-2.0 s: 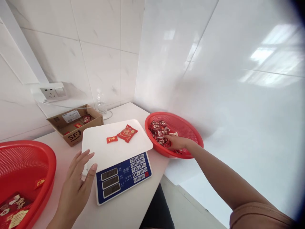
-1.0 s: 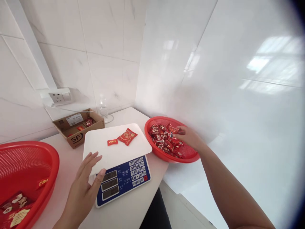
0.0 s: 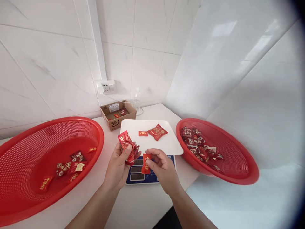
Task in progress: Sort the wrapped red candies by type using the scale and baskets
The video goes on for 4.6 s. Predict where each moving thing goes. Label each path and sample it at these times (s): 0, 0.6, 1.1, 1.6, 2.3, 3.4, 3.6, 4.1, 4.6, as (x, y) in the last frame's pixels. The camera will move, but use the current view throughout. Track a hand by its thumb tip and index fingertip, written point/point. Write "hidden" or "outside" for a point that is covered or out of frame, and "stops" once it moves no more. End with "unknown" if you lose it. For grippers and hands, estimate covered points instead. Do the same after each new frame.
small orange-red candy with yellow lettering: (147, 163) (147, 146) (158, 145) (169, 139) hidden hidden hidden hidden hidden
red candy with gold character: hidden hidden hidden hidden (148, 153) (149, 141) stops
red candy with black-and-white lettering: (126, 141) (124, 142) (131, 145) (134, 147) (141, 165) (121, 148) (119, 148) (140, 159) (165, 142)
left hand: (132, 145)/(131, 139) (129, 146)/(129, 141) (136, 152)/(133, 143) (138, 155)/(136, 145) (148, 167)/(143, 146) (121, 142)/(120, 139) (118, 142)/(120, 137) (141, 164)/(131, 136) (129, 149)/(123, 135)
right hand: (146, 160)/(146, 152) (150, 142)/(148, 141) (162, 140)/(160, 139) (175, 136)/(172, 134) (151, 153)/(147, 144) (157, 145)/(150, 146) (156, 147)/(148, 148) (143, 152)/(141, 147) (172, 141)/(169, 141)

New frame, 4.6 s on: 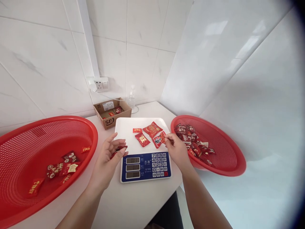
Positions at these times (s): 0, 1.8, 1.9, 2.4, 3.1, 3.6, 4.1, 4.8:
dark red candy with gold lettering: (119, 149) (119, 146) (119, 145) (121, 146) (121, 147) (118, 145) (118, 143) (127, 149)
red candy with white pattern: hidden hidden hidden hidden (172, 128) (150, 134) stops
left hand: (123, 148)/(117, 134) (117, 143)/(111, 130) (118, 142)/(111, 131) (119, 142)/(113, 132) (117, 142)/(113, 133) (113, 142)/(110, 134) (113, 142)/(111, 135) (123, 147)/(122, 141)
right hand: (166, 138)/(164, 138) (206, 153)/(201, 148) (205, 155)/(200, 147) (205, 145)/(204, 143) (174, 126)/(170, 127) (159, 127)/(155, 126) (176, 136)/(172, 132) (148, 145)/(146, 144)

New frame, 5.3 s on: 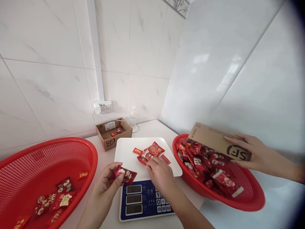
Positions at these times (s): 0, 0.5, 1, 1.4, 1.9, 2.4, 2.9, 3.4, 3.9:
large red packet with round gold design: (156, 149) (156, 149) (156, 149) (156, 149) (149, 152) stops
red candy with gold character: (143, 159) (143, 169) (104, 178) (102, 173) (100, 172) (99, 178) (101, 177) (141, 201) (152, 210)
dark red candy with gold lettering: (127, 175) (132, 177) (114, 170) (113, 169) (112, 168) (109, 167) (110, 167) (140, 190) (154, 201)
left hand: (122, 172)/(121, 164) (127, 176)/(132, 169) (113, 169)/(112, 164) (112, 167)/(111, 162) (110, 167)/(110, 162) (95, 163)/(107, 162) (96, 163)/(108, 161) (137, 205)/(142, 176) (151, 226)/(152, 180)
right hand: (149, 164)/(147, 169) (154, 176)/(152, 179) (155, 165)/(150, 159) (143, 170)/(140, 163) (150, 156)/(148, 149) (168, 160)/(164, 151) (167, 166)/(164, 157) outside/(138, 181) (149, 210)/(147, 189)

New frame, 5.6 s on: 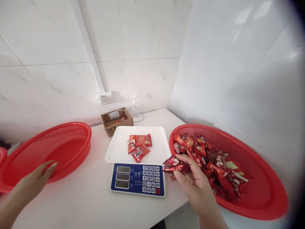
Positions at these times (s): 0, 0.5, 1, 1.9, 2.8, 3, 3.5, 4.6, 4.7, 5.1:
small orange-red candy with yellow lettering: (132, 137) (132, 137) (132, 137) (132, 137) (132, 137) (132, 137) (134, 134) hidden hidden (83, 172)
red candy with gold character: (175, 169) (197, 180) (181, 173) (151, 160) (149, 156) (145, 156) (144, 157) (154, 160) stops
red candy with black-and-white lettering: (141, 153) (141, 153) (141, 153) (141, 153) (141, 153) (141, 153) (141, 153) (144, 152) (144, 152) (101, 140)
dark red candy with gold lettering: (173, 162) (192, 171) (178, 166) (151, 154) (147, 151) (144, 152) (143, 152) (153, 154) stops
red candy with white pattern: (132, 146) (132, 146) (132, 146) (126, 146) (77, 151) stops
right hand: (175, 168)/(174, 157) (197, 180)/(191, 164) (179, 173)/(181, 159) (147, 159)/(152, 150) (145, 156)/(148, 147) (140, 155)/(143, 145) (141, 157)/(142, 147) (150, 160)/(154, 150) stops

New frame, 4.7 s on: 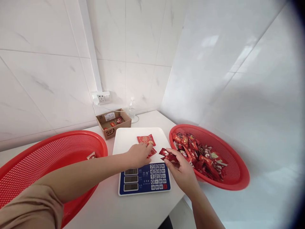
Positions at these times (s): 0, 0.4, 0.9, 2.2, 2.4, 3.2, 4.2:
red candy with gold character: (170, 158) (167, 158) (163, 158) (152, 145) (143, 143) (148, 147) (148, 147)
red candy with black-and-white lettering: (152, 152) (108, 143) hidden (89, 163) stops
dark red candy with gold lettering: (166, 153) (163, 153) (159, 153) (151, 142) (146, 136) stops
left hand: (151, 159)/(152, 149) (107, 146)/(113, 139) (116, 145)/(117, 138) (113, 181)/(116, 167) (129, 169)/(132, 161) (128, 158)/(129, 152) (128, 159)/(129, 152)
right hand: (166, 158)/(165, 149) (163, 158)/(163, 149) (159, 158)/(159, 149) (151, 144)/(152, 139) (144, 138)/(144, 135) (147, 150)/(143, 144) (195, 157)/(193, 156)

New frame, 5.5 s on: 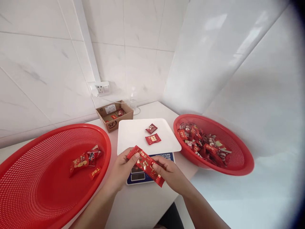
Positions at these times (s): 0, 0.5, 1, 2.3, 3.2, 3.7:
long red packet with gold characters: (146, 165) (153, 155) (152, 152) (154, 149) (155, 148) (152, 136)
left hand: (139, 152)/(141, 154) (141, 155)/(137, 154) (141, 154)/(136, 155) (145, 155)/(143, 161) (145, 157)/(143, 163) (148, 165)/(146, 171)
right hand: (151, 164)/(145, 161) (166, 149)/(166, 154) (166, 146)/(161, 149) (174, 141)/(172, 147) (173, 139)/(170, 144) (159, 123)/(160, 127)

